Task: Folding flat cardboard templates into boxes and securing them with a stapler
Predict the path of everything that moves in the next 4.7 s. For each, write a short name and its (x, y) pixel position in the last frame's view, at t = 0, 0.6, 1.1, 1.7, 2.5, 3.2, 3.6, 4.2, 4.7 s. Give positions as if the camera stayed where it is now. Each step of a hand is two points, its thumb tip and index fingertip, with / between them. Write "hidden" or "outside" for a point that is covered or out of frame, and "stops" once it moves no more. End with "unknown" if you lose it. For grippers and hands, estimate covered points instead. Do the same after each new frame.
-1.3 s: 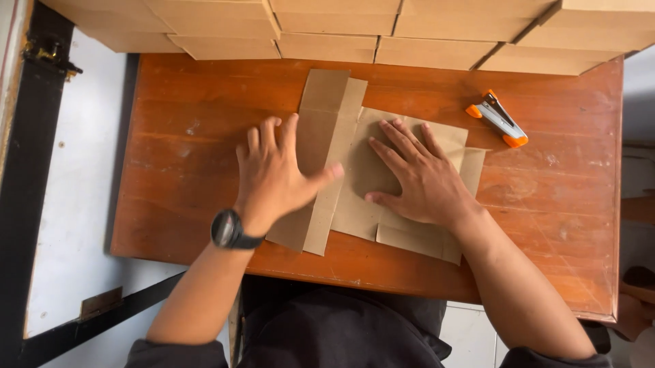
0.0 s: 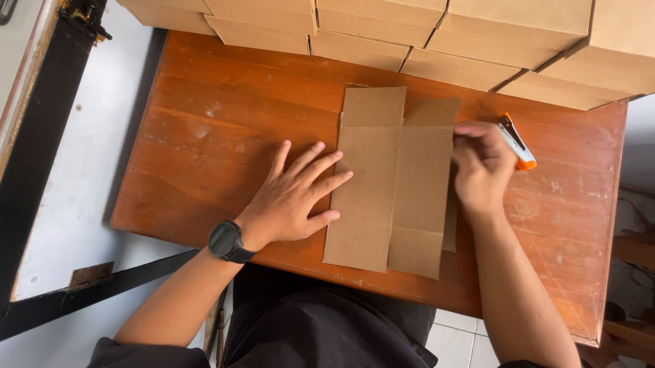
flat brown cardboard box template: (394, 182) (385, 172) (385, 167) (383, 166) (380, 168) (389, 180) (330, 158) (325, 160) (311, 158)
left hand: (337, 215)/(348, 175) (327, 178)/(341, 144) (304, 214)/(329, 187) (345, 125)/(329, 107) (334, 168)/(331, 107) (412, 199)/(397, 128) (202, 125)/(177, 88) (401, 168)/(413, 132) (393, 135)/(406, 112)
right hand: (461, 143)/(457, 135) (349, 206)/(353, 156) (351, 202)/(355, 150) (349, 213)/(322, 186) (438, 151)/(456, 129) (446, 144)/(447, 150) (445, 144)/(459, 141) (426, 151)/(441, 138) (390, 182)/(408, 138)

